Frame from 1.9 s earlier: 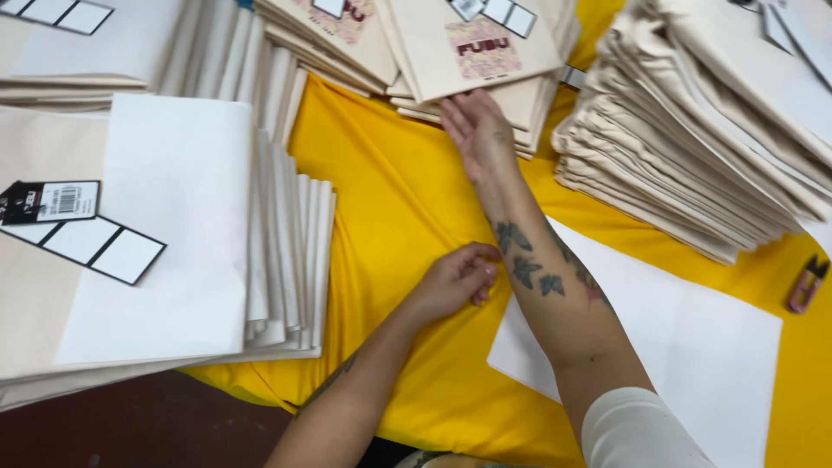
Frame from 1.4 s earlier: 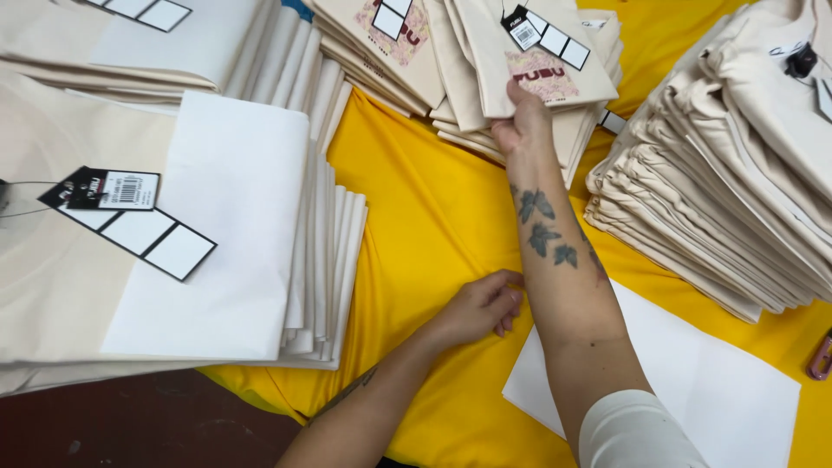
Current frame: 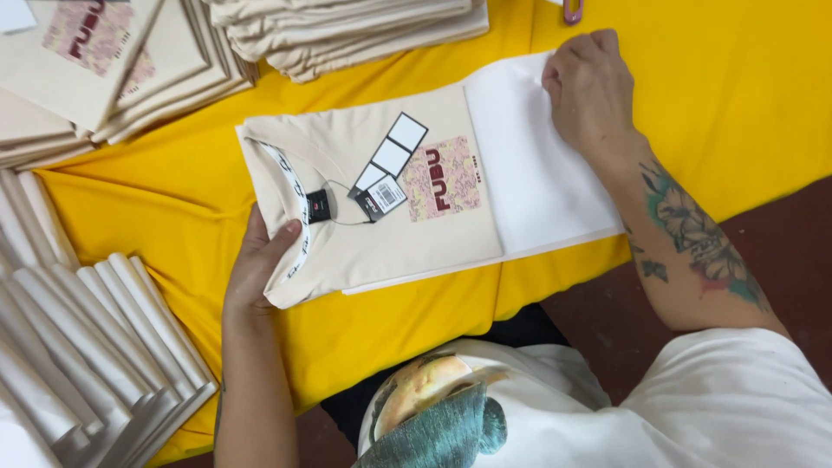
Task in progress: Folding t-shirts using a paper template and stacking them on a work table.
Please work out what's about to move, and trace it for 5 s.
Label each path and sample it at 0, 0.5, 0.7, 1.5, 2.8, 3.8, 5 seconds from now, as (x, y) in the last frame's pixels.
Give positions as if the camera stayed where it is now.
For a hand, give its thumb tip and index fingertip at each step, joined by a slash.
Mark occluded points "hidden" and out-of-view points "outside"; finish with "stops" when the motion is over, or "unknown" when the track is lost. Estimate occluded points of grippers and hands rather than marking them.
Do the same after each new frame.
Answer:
cream FUBU t-shirt with tags: (377, 198) (371, 195) (372, 198) (384, 194) (379, 199) (358, 202) (358, 201)
white paper sheet: (526, 162) (525, 157) (525, 157) (531, 155) (439, 158) (416, 162) (416, 161)
left hand: (293, 222)/(281, 188) (294, 221)/(284, 188) (296, 222)/(284, 190) (363, 231)/(341, 188) (300, 216)/(270, 200) (407, 273)/(396, 241) (413, 260)/(403, 236)
right hand: (552, 73)/(553, 81) (559, 70)/(558, 72) (561, 72)/(558, 71) (577, 35)/outside (468, 158)/(463, 144) (419, 271)/(407, 225) (419, 271)/(407, 224)

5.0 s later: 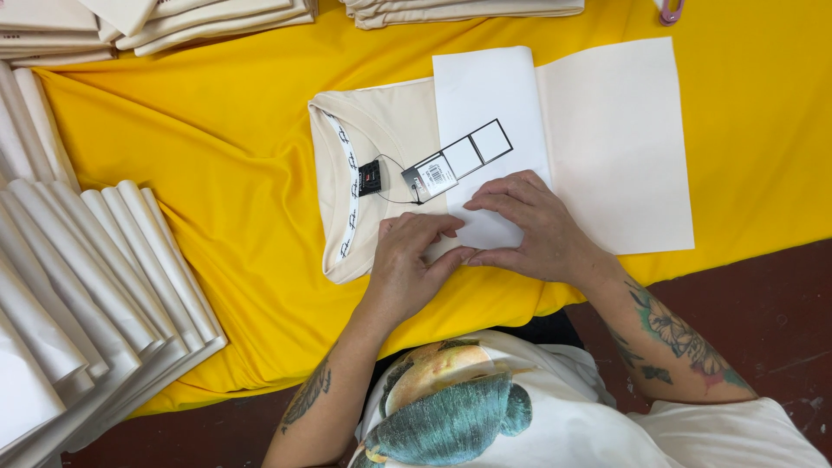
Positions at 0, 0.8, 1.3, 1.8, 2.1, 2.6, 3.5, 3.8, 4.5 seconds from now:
left hand: (468, 247)/(460, 220) (471, 246)/(460, 224) (471, 249)/(462, 225) (482, 254)/(463, 226) (483, 252)/(463, 228) (479, 249)/(467, 232) (481, 251)/(467, 230) (479, 250)/(468, 227) (487, 253)/(470, 226)

